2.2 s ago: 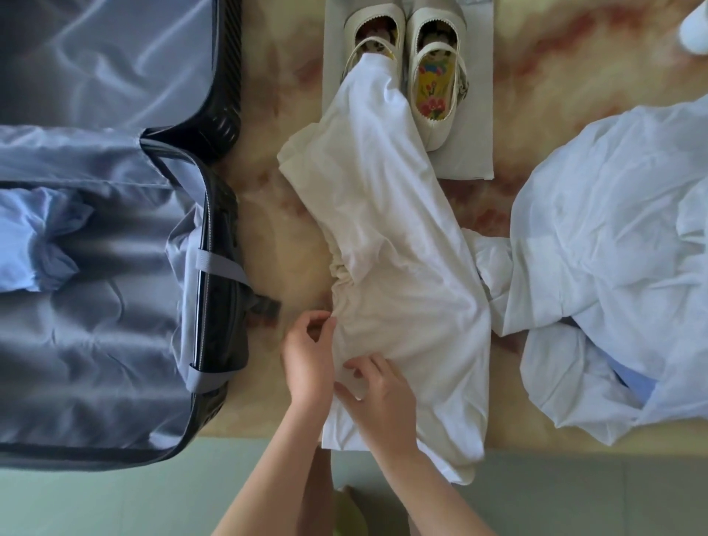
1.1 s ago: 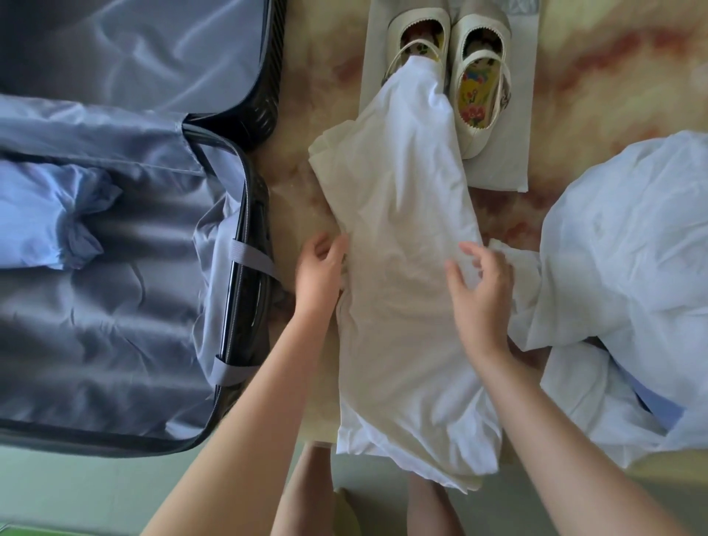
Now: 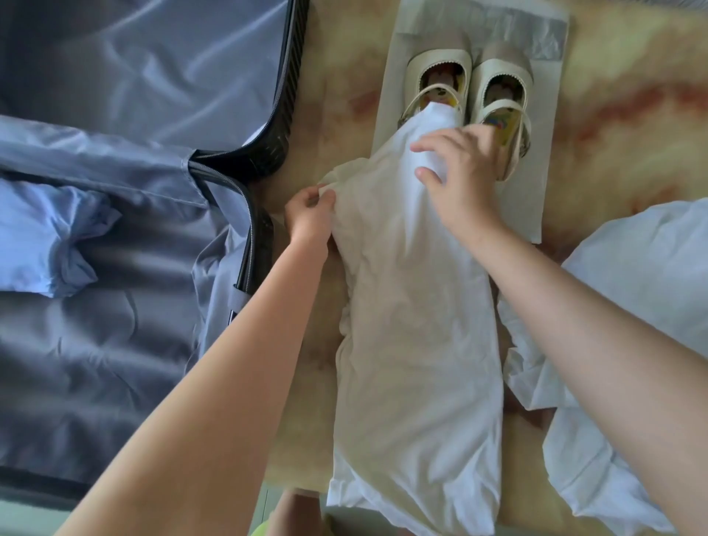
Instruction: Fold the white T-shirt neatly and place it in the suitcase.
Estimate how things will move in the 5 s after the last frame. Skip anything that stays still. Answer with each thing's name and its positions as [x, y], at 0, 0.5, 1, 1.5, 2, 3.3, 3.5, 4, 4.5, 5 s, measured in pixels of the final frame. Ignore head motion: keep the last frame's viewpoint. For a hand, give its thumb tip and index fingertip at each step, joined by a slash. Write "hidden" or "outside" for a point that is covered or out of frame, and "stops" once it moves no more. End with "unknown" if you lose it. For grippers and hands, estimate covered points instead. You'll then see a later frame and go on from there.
white T-shirt: [418, 315] [413, 307] [412, 303] [414, 309] [423, 256] [403, 253] [405, 253] [398, 251] [397, 251] [400, 257]
left hand: [331, 191]/[329, 190] [331, 186]/[322, 181] [329, 187]/[303, 170] [348, 186]/[329, 184] [361, 90]/[358, 83] [365, 360]/[372, 350] [366, 370]/[359, 373] [324, 410]/[307, 394] [302, 441]/[298, 443] [310, 446]/[293, 437]
right hand: [421, 163]/[413, 143] [385, 126]/[384, 123] [421, 142]/[440, 103] [442, 141]/[453, 141] [504, 33]/[506, 12] [385, 419]/[402, 402] [375, 438]/[375, 429] [317, 490]/[322, 476] [449, 445]/[460, 446] [451, 464]/[470, 455]

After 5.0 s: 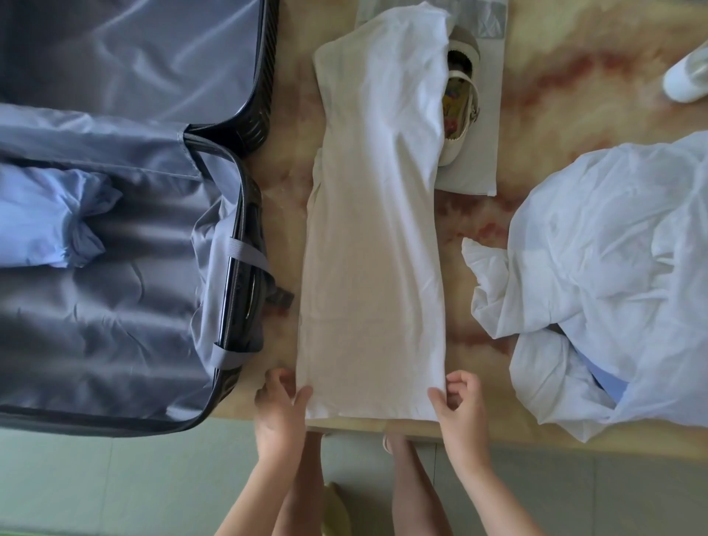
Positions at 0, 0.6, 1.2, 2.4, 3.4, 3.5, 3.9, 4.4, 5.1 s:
white T-shirt: [376, 219] [383, 237] [381, 249] [381, 213] [380, 211] [379, 210] [383, 225] [388, 321] [385, 271]
left hand: [307, 385]/[292, 379] [309, 416]/[296, 392] [321, 379]/[331, 368] [323, 222]/[305, 221] [325, 331]/[334, 307] [325, 330]/[333, 308] [322, 340]/[329, 326] [331, 416]/[329, 408] [329, 252]/[305, 231]
right hand: [431, 389]/[446, 380] [447, 426]/[438, 425] [474, 409]/[449, 389] [440, 218]/[444, 231] [457, 321]/[446, 298] [456, 316]/[446, 299] [465, 333]/[455, 326] [474, 405]/[468, 411] [443, 257]/[451, 232]

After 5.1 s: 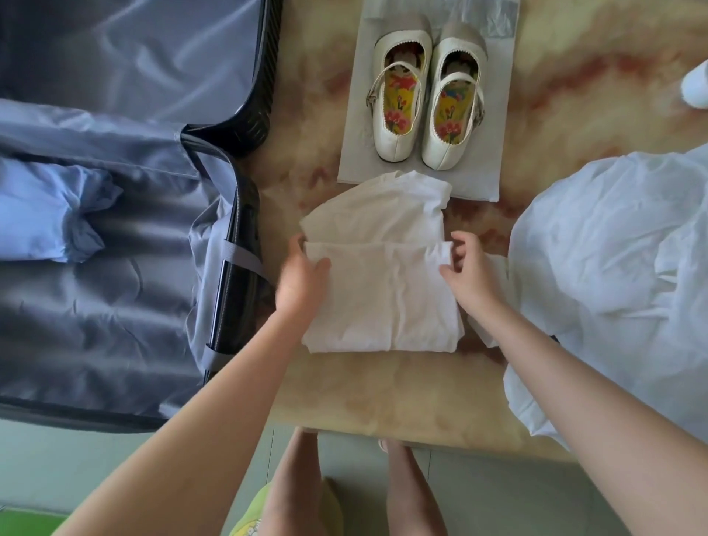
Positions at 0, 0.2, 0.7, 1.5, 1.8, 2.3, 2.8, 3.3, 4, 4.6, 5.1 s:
white T-shirt: [382, 276] [381, 278] [392, 247] [379, 238] [378, 243] [379, 249] [379, 246] [393, 252] stops
left hand: [325, 256]/[302, 233] [327, 265]/[300, 236] [321, 202]/[315, 202] [357, 287]/[291, 251] [328, 294]/[295, 248] [340, 322]/[349, 269] [329, 314]/[329, 296] [318, 214]/[299, 207] [313, 237]/[312, 230] [341, 275]/[324, 271] [322, 271]/[320, 274]
right hand: [441, 264]/[450, 238] [442, 274]/[454, 245] [462, 212]/[465, 213] [438, 276]/[455, 248] [457, 281]/[463, 260] [416, 333]/[412, 272] [448, 304]/[439, 289] [462, 214]/[457, 230] [444, 261]/[471, 225] [451, 283]/[486, 260] [459, 286]/[464, 288]

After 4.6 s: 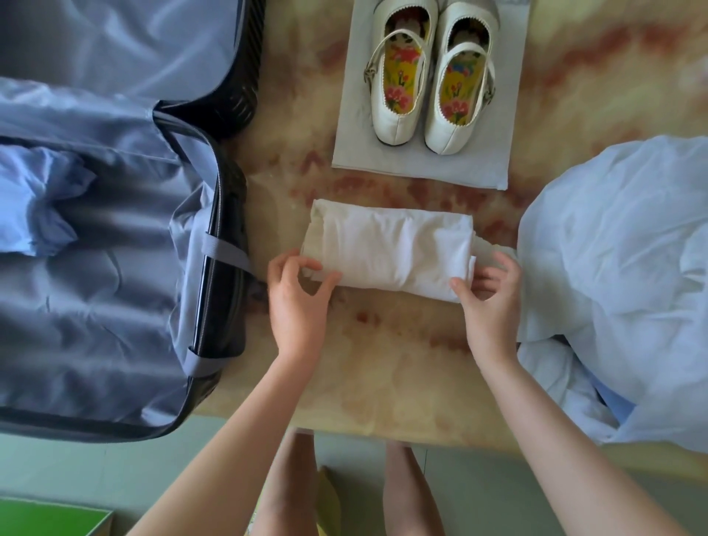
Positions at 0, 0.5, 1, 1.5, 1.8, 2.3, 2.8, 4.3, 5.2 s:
white T-shirt: [391, 250] [387, 248] [394, 248] [391, 248] [389, 253] [391, 286] [297, 211] [91, 194] [21, 193]
left hand: [335, 270]/[317, 266] [315, 265]/[312, 268] [334, 255]/[314, 218] [355, 239]/[349, 208] [335, 241]/[329, 210] [330, 281]/[343, 245] [88, 197]/[65, 124] outside outside
right hand: [454, 278]/[492, 253] [463, 281]/[468, 283] [461, 272]/[489, 240] [440, 264]/[458, 234] [439, 276]/[455, 247] [429, 317]/[441, 277] [269, 248]/[274, 168] outside outside/[41, 130]

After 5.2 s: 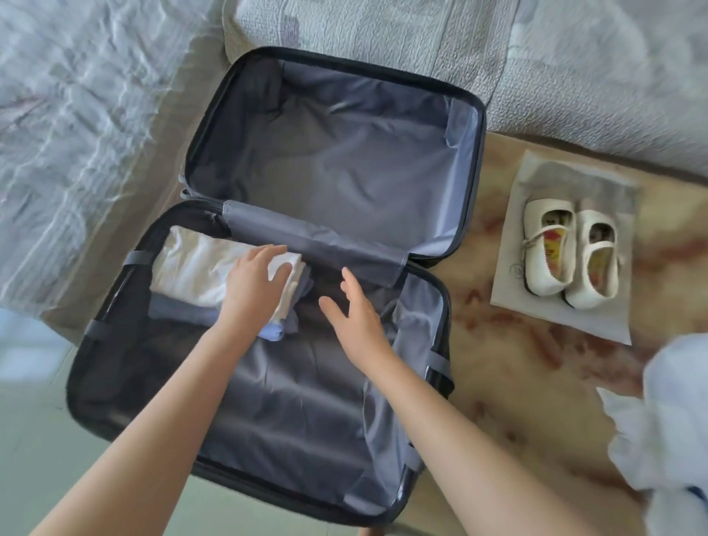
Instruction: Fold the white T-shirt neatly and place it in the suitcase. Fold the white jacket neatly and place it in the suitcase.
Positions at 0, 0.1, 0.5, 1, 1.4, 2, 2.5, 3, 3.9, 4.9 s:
white zip-up jacket: [673, 431] [673, 431] [673, 431] [673, 431] [676, 433] [607, 420] [612, 433] [625, 424] [663, 449] [624, 423]
left hand: [286, 262]/[285, 245] [330, 268]/[329, 249] [514, 322]/[502, 292] [704, 408]/[697, 394] outside [645, 400]/[619, 377] [630, 394]/[629, 395] [572, 361]/[553, 349] [665, 315]/[662, 302] [590, 353]/[569, 343]
right hand: [321, 297]/[343, 266] [356, 300]/[379, 268] [560, 361]/[585, 328] outside outside outside [650, 485]/outside outside [683, 364]/[689, 355] [630, 457]/[649, 406]

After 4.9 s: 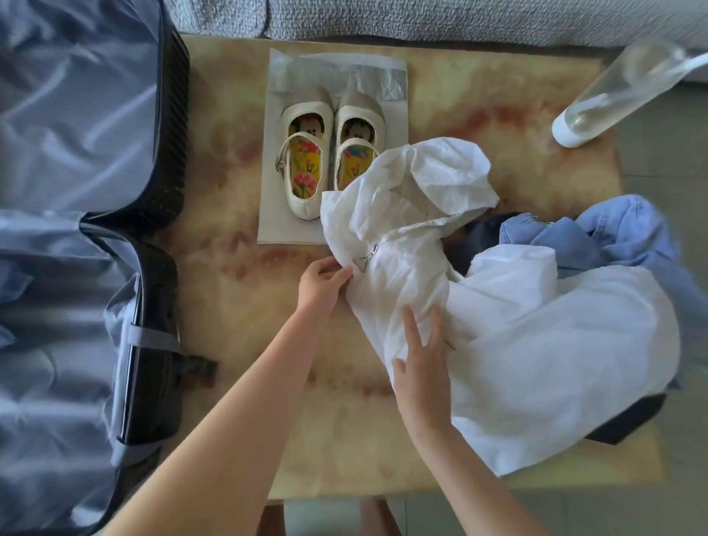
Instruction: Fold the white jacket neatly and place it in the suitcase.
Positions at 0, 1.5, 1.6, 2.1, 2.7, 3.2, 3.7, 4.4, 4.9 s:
white zip-up jacket: [481, 315] [371, 313] [376, 310] [367, 310] [305, 313] [314, 304] [342, 304] [336, 298] [344, 303]
left hand: [351, 268]/[340, 262] [270, 320]/[234, 325] [274, 318]/[252, 318] [253, 288]/[255, 300] [207, 291]/[171, 248] [293, 375]/[257, 339] [311, 333]/[275, 313] [346, 351]/[340, 325] [368, 365]/[356, 328]
right hand: [400, 361]/[406, 305] [402, 296]/[417, 254] [345, 357]/[372, 301] [351, 352]/[363, 334] [361, 334]/[388, 311] [360, 401]/[369, 389] [535, 238]/[531, 235] [398, 343]/[446, 322] [471, 331]/[469, 325]

